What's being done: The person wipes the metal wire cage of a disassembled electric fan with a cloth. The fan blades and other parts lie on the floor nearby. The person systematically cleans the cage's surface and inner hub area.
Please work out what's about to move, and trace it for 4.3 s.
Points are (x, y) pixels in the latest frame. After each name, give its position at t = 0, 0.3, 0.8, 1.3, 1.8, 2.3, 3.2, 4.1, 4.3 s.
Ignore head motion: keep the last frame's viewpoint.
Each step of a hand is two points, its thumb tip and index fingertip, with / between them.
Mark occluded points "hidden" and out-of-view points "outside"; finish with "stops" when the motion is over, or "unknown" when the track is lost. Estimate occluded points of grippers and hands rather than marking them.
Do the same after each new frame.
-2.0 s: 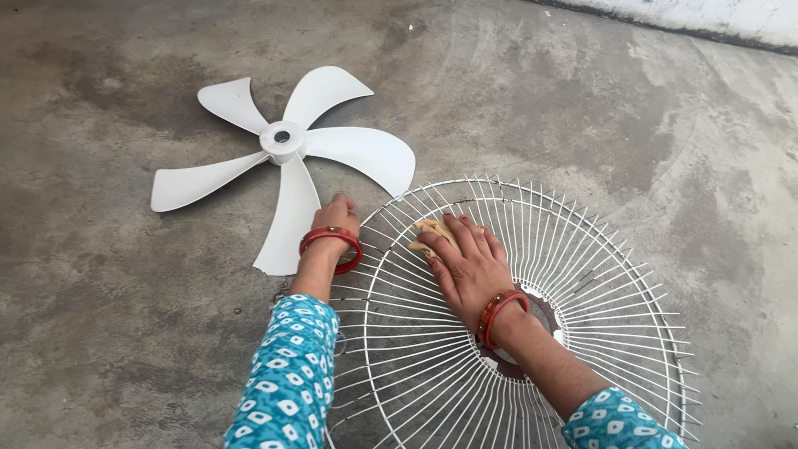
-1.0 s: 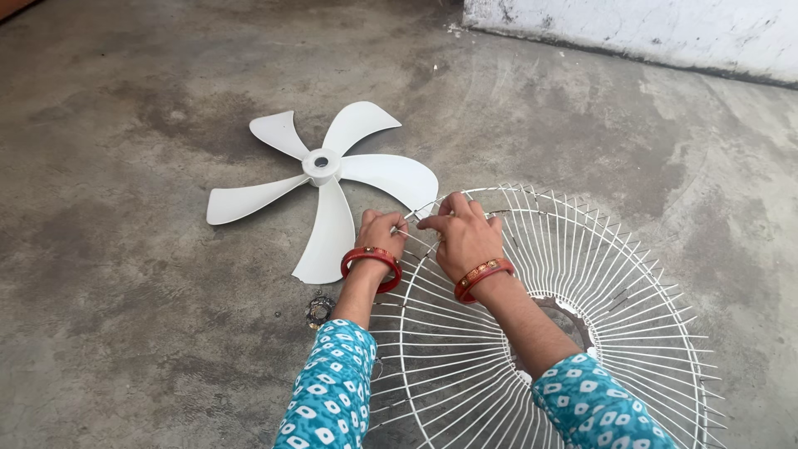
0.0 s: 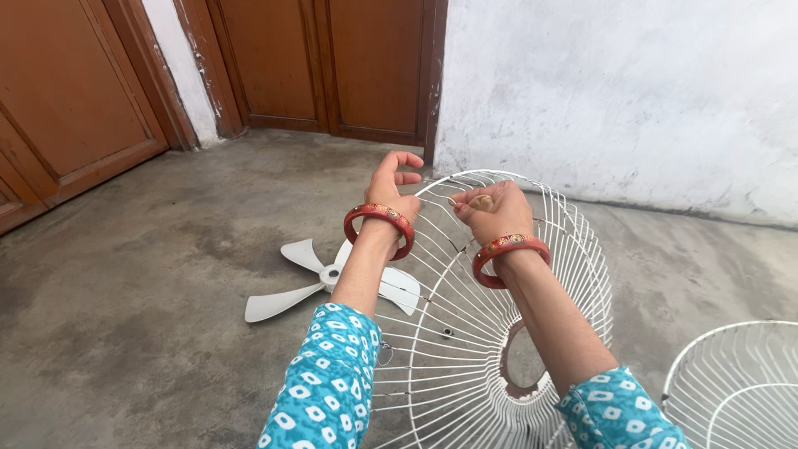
white wire fan cage with open rusty hub: (517, 349) (517, 351) (520, 361) (519, 365) (515, 361) (500, 348) (488, 366) (498, 374) (500, 374)
small beige cloth: (481, 201) (498, 203) (492, 197) (467, 194) (468, 198) (501, 225) (441, 280) (429, 304) (429, 304)
left hand: (408, 212)/(416, 169) (412, 204)/(423, 162) (411, 206)/(415, 171) (406, 210)/(404, 167) (405, 208)/(409, 179) (379, 214)/(388, 185) (378, 288)/(382, 282) (409, 320)/(395, 327) (407, 320)/(394, 328)
right hand: (459, 210)/(458, 204) (472, 208)/(463, 204) (456, 195)/(472, 214) (446, 205)/(475, 200) (439, 198)/(447, 207) (501, 200)/(506, 201) (413, 301)/(426, 273) (418, 317)/(413, 301) (419, 317)/(413, 301)

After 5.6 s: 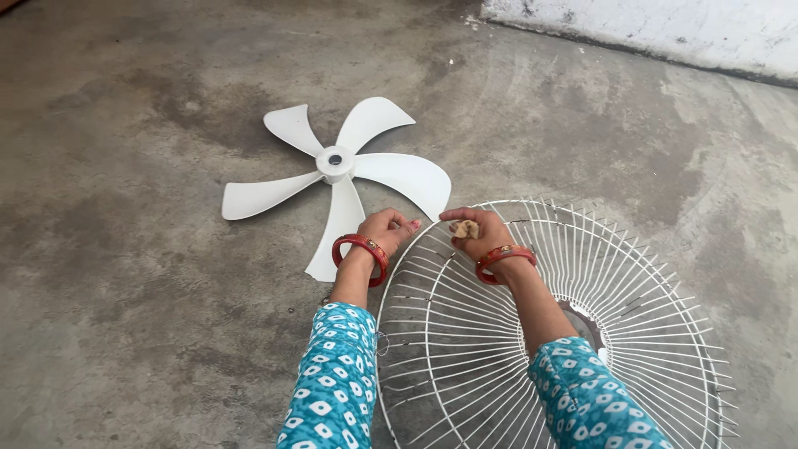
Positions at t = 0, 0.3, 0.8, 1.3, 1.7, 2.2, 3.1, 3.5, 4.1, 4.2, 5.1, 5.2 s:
white wire fan cage with open rusty hub: (559, 339) (557, 323) (559, 332) (560, 328) (562, 326) (558, 329) (557, 337) (543, 330) (546, 327) (546, 330) (532, 321) (525, 318)
small beige cloth: (465, 228) (477, 219) (465, 315) (442, 308) (470, 253) (522, 208) (514, 222) (515, 204) (532, 208) (537, 205) (549, 268) (548, 278)
left hand: (420, 226)/(406, 232) (416, 263)/(408, 257) (445, 275)/(429, 270) (431, 285)/(432, 263) (425, 283)/(424, 271) (488, 252)/(464, 231) (498, 247)/(492, 218) (503, 237)/(495, 212) (525, 252)/(522, 225) (527, 250)/(525, 225) (536, 254)/(529, 221) (541, 268)/(551, 235)
right hand: (449, 244)/(439, 221) (460, 233)/(458, 191) (465, 337)/(462, 290) (439, 360)/(426, 310) (468, 285)/(463, 256) (529, 231)/(517, 211) (528, 252)/(504, 233) (525, 205)/(510, 188) (538, 206)/(532, 191) (545, 208)/(539, 194) (550, 282)/(549, 258) (556, 287)/(553, 258)

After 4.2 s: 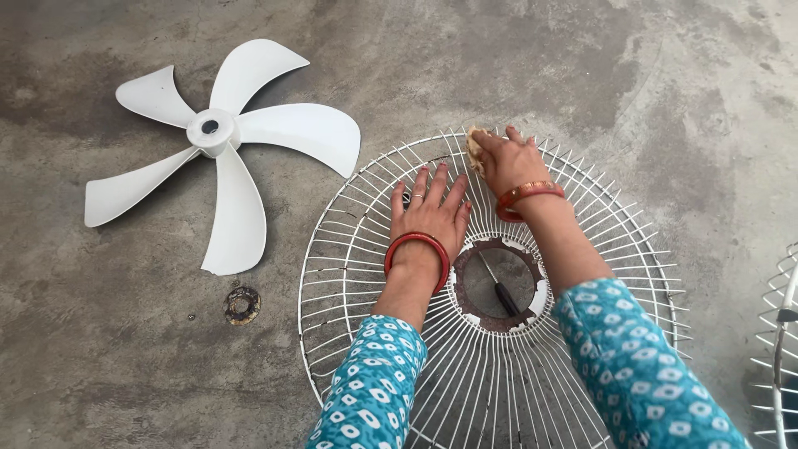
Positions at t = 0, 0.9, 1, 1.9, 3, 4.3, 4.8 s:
white wire fan cage with open rusty hub: (497, 284) (482, 278) (475, 276) (484, 271) (481, 265) (434, 217) (434, 212)
small beige cloth: (475, 147) (494, 217) (493, 229) (570, 182) (558, 241) (496, 263) (465, 241)
left hand: (467, 202)/(463, 173) (477, 204)/(467, 168) (485, 218)/(493, 180) (496, 218)/(495, 183) (526, 316)/(502, 213) (452, 237)/(442, 235) (453, 240)/(443, 234)
right hand: (483, 149)/(477, 134) (497, 233)/(494, 206) (502, 237)/(497, 205) (585, 200)/(569, 179) (559, 259)/(558, 243) (513, 282)/(495, 261) (490, 246)/(470, 233)

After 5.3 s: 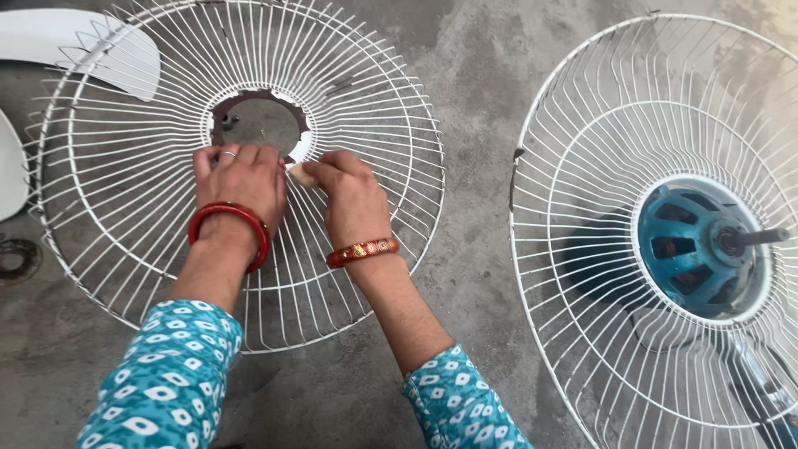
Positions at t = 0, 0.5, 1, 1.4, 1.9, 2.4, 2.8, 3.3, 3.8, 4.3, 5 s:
white wire fan cage with open rusty hub: (256, 137) (230, 140) (253, 138) (256, 137) (254, 130) (260, 140) (261, 134) (262, 147) (265, 145) (260, 153) (267, 151)
small beige cloth: (303, 175) (323, 186) (329, 138) (333, 127) (369, 93) (350, 165) (332, 171) (289, 162) (269, 183) (275, 173) (226, 157)
left hand: (277, 164)/(268, 163) (304, 160)/(301, 120) (325, 165)/(314, 115) (328, 165)/(309, 114) (330, 162)/(305, 119) (289, 173)/(283, 145) (280, 213)/(251, 152) (273, 234)/(248, 138) (253, 202)/(233, 139) (227, 192)/(187, 128) (236, 191)/(205, 130)
right hand: (329, 181)/(308, 165) (336, 205)/(309, 183) (332, 112)/(325, 99) (347, 133)/(347, 111) (383, 98)/(383, 83) (350, 184)/(349, 163) (335, 197)/(332, 177) (276, 165)/(280, 147) (275, 195)/(282, 184) (278, 176)/(275, 167) (222, 155)/(224, 148)

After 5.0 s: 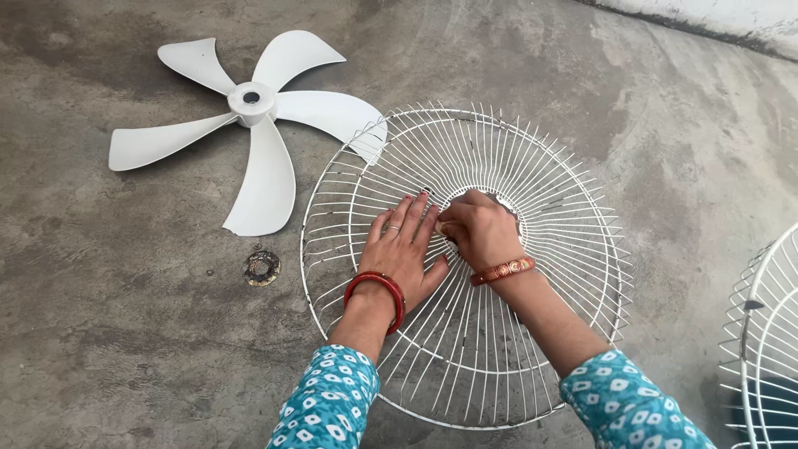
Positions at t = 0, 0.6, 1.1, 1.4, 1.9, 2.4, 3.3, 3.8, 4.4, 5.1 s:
small beige cloth: (446, 229) (446, 203) (483, 198) (504, 249) (453, 208) (506, 250) (486, 258) (476, 193) (468, 205) (457, 219)
left hand: (445, 258)/(433, 205) (447, 259)/(428, 200) (443, 255)/(437, 205) (440, 252)/(435, 203) (440, 249)/(437, 202) (441, 242)/(438, 195) (437, 236)/(438, 197) (440, 239)/(443, 200) (441, 250)/(443, 209) (444, 247)/(443, 207)
right hand: (445, 228)/(446, 222) (456, 201)/(455, 198) (491, 195)/(491, 192) (512, 252)/(514, 245) (464, 202)/(464, 200) (500, 249)/(525, 258) (485, 258)/(499, 259) (479, 194)/(484, 192) (459, 230)/(457, 226) (454, 217)/(459, 216)

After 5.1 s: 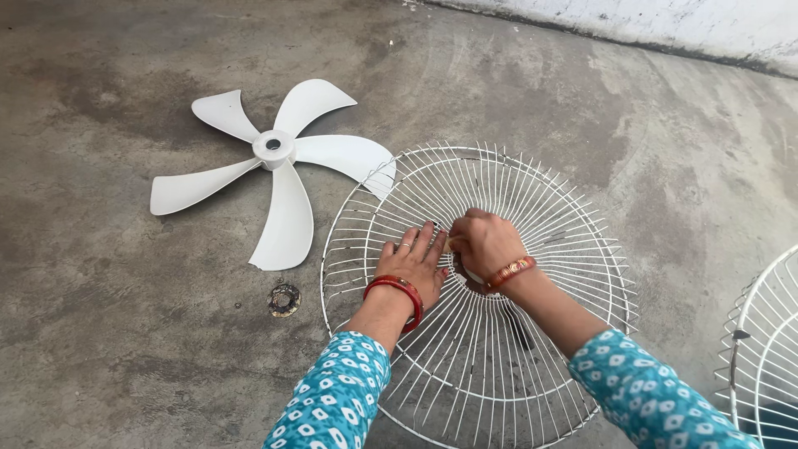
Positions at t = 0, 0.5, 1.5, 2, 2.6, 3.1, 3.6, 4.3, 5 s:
white wire fan cage with open rusty hub: (485, 262) (484, 260) (486, 262) (479, 260) (485, 262) (486, 261) (487, 257) (485, 259) (534, 187)
small beige cloth: (455, 243) (452, 235) (520, 290) (519, 264) (516, 260) (505, 251) (470, 247) (478, 278) (530, 197)
left hand: (443, 270)/(442, 232) (444, 270)/(442, 233) (443, 269)/(442, 234) (449, 273)/(437, 234) (449, 274)/(440, 233) (451, 273)/(443, 235) (453, 272)/(446, 233) (458, 285)/(461, 252) (528, 392)/(525, 273)
right hand: (452, 242)/(457, 241) (450, 233)/(455, 231) (516, 285)/(541, 291) (517, 269)/(529, 265) (518, 266)/(536, 255) (503, 257)/(520, 243) (462, 259)/(459, 248) (485, 273)/(487, 262) (509, 218)/(541, 203)

